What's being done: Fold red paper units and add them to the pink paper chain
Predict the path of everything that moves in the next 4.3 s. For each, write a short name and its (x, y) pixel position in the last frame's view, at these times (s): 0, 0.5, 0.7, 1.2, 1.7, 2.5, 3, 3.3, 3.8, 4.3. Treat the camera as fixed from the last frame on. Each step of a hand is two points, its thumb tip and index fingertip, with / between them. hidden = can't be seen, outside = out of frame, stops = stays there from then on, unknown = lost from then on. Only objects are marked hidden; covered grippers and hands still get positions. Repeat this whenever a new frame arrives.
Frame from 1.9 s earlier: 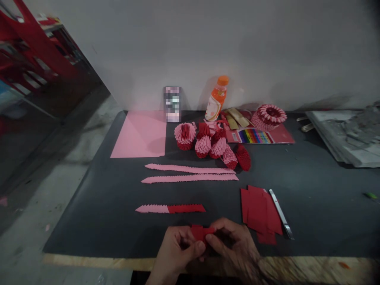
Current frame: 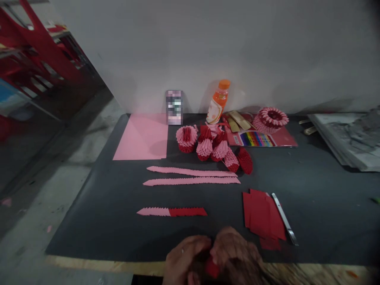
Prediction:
small folded red paper unit: (211, 268) (203, 252) (201, 247) (193, 233) (199, 231) (195, 230) (196, 231) (194, 234) (198, 230) (194, 229)

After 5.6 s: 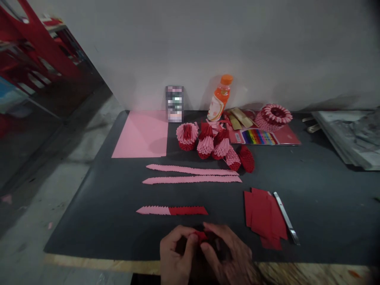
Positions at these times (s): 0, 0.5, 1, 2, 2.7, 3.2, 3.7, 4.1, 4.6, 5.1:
small folded red paper unit: (200, 237) (201, 241) (202, 242) (200, 230) (201, 239) (207, 246) (205, 246) (232, 234) (213, 229) (207, 228)
left hand: (199, 228)/(200, 240) (202, 237)/(206, 244) (199, 233)/(204, 247) (196, 229)/(201, 231) (201, 252)/(198, 242) (206, 242)/(205, 242) (203, 242)/(200, 256) (195, 218)/(206, 206) (190, 224)/(201, 225) (190, 224)/(200, 224)

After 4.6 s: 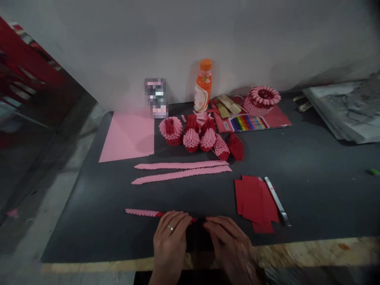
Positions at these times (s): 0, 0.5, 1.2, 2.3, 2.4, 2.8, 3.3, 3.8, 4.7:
small folded red paper unit: (204, 222) (198, 221) (197, 218) (196, 219) (196, 219) (196, 218) (199, 221) (200, 223) (199, 207)
pink and red paper chain: (161, 215) (161, 214) (160, 214) (160, 214) (160, 214) (159, 214) (159, 220) (156, 228) (164, 214)
left hand: (180, 219)/(193, 219) (180, 220)/(191, 218) (182, 215)/(191, 217) (182, 216)/(192, 217) (182, 216)/(192, 217) (181, 216)/(192, 218) (184, 222)/(195, 220) (184, 228)/(195, 224) (186, 229)/(188, 210)
right hand: (214, 223)/(202, 228) (210, 218)/(197, 222) (209, 219)/(196, 221) (208, 218)/(197, 219) (209, 219)/(196, 219) (211, 225)/(195, 219) (201, 217)/(198, 221) (199, 225)/(197, 225) (244, 211)/(245, 199)

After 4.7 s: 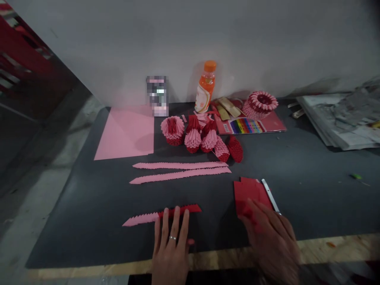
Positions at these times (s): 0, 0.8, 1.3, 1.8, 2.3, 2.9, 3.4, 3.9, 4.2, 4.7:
pink and red paper chain: (163, 215) (162, 206) stops
red paper rectangle: (249, 198) (193, 241) (194, 237) (195, 231) (196, 233) (194, 231) (198, 233) (180, 229) (193, 239) (187, 244)
left hand: (184, 230)/(187, 211) (184, 248)/(193, 238) (184, 242)/(191, 243) (188, 227)/(190, 228) (187, 229)/(187, 243) (185, 227)/(190, 235) (183, 231)/(185, 249) (170, 230)/(171, 244) (190, 254)/(187, 241) (184, 253)/(185, 251)

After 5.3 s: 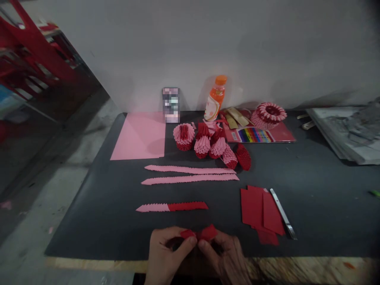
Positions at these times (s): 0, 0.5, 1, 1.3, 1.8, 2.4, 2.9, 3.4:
red paper rectangle: (198, 235) (197, 230) (197, 229) (201, 226) (203, 237) (206, 229) (203, 227) (202, 230)
left hand: (196, 234)/(195, 241) (195, 228)/(192, 230) (194, 224)/(187, 217) (198, 228)/(194, 224) (196, 227)/(198, 246) (210, 231)/(209, 236) (205, 232)/(202, 242) (203, 230)/(207, 240)
right hand: (196, 239)/(197, 249) (194, 235)/(193, 243) (193, 235)/(196, 246) (198, 229)/(195, 241) (209, 236)/(204, 234) (210, 235)/(209, 239) (205, 226)/(205, 229) (206, 226)/(204, 232)

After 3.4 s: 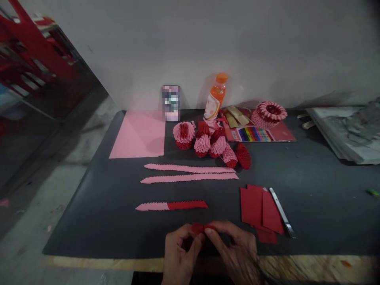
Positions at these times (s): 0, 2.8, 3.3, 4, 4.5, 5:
red paper rectangle: (202, 229) (202, 232) (196, 232) (193, 232) (196, 233) (197, 236)
left hand: (202, 229)/(206, 239) (208, 235)/(206, 236) (200, 227)/(205, 234) (198, 224)/(203, 238) (206, 237)/(203, 235) (207, 233)/(205, 243)
right hand: (205, 226)/(204, 232) (210, 229)/(208, 234) (214, 250)/(204, 237) (223, 250)/(202, 244) (206, 233)/(203, 230) (203, 234)/(201, 231)

